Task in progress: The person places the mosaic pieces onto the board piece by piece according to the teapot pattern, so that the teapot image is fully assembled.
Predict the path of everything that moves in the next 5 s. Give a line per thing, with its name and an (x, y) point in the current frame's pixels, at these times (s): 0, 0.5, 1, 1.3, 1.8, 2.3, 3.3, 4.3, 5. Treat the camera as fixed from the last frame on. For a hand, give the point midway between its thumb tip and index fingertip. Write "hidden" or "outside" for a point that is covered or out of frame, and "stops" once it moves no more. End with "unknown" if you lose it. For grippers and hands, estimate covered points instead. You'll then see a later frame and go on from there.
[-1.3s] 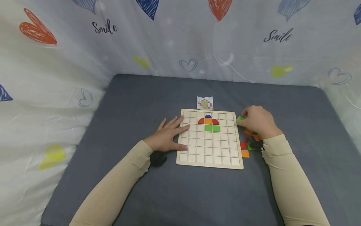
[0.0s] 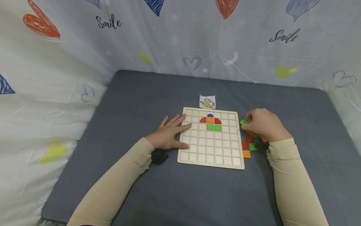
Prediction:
green square tile: (244, 122) (226, 121) (209, 124) (203, 127) stops
orange square tile: (252, 131) (252, 131) (252, 131) (252, 131) (252, 131) (252, 131) hidden (250, 131) (244, 131)
right hand: (243, 124) (226, 124) (209, 126) (203, 127) (201, 127) (201, 128) (229, 130) (247, 131) (241, 132)

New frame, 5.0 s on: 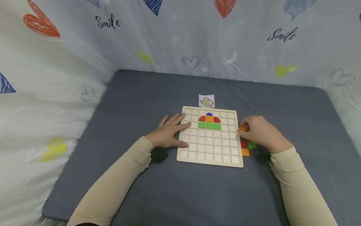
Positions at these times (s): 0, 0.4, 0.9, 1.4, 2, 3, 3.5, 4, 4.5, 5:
orange square tile: (242, 129) (229, 132) (219, 134) stops
green square tile: (252, 145) (252, 145) (252, 145) (252, 145) (252, 145) (252, 145) (252, 145) (251, 145) (252, 143) (243, 137)
right hand: (240, 130) (226, 133) (218, 136) (214, 136) (218, 135) (245, 137) (249, 145) (251, 146) (253, 146) (246, 141)

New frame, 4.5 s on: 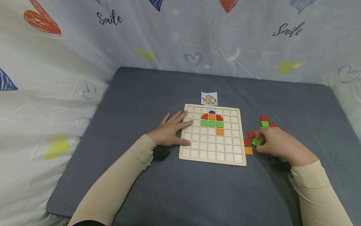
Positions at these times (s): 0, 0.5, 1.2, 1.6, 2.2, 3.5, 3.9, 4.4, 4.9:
green square tile: (256, 142) (247, 136) (225, 130) (215, 130) (212, 131) stops
right hand: (257, 145) (249, 139) (226, 131) (217, 131) (213, 132) (225, 132) (236, 135) (243, 147) (247, 153)

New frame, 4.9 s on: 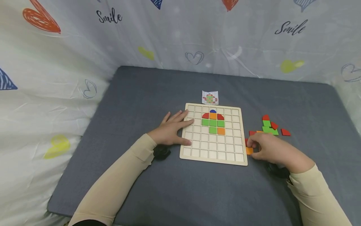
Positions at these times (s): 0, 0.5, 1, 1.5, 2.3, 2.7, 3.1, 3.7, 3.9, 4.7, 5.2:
orange square tile: (249, 151) (251, 150) (250, 143) (235, 133) (209, 130) (205, 131) stops
right hand: (248, 153) (252, 154) (251, 146) (235, 135) (211, 131) (208, 133) (205, 131) (205, 133) (205, 132) (220, 132) (236, 133)

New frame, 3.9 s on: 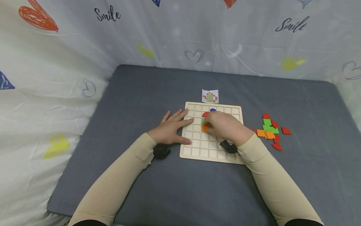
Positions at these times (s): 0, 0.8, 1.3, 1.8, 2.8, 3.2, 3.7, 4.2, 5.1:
green square tile: (266, 128) (266, 128) hidden hidden (266, 127) (264, 129) (262, 130) (263, 129) (229, 133)
right hand: (205, 131) (220, 131) (236, 132) (252, 133) (264, 128) (261, 130) (259, 131) (259, 131) (226, 135)

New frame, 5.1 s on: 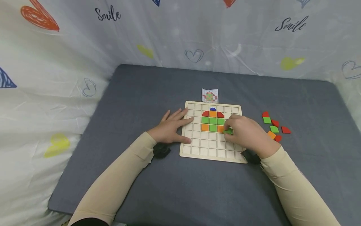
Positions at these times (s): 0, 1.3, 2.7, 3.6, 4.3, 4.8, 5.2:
green square tile: (229, 132) (220, 136) stops
orange square tile: (257, 132) (257, 132) (257, 132) (255, 134) (249, 132) (236, 132) (223, 133)
right hand: (226, 134) (220, 140) (248, 128) (253, 135) (247, 133) (233, 134) (222, 134)

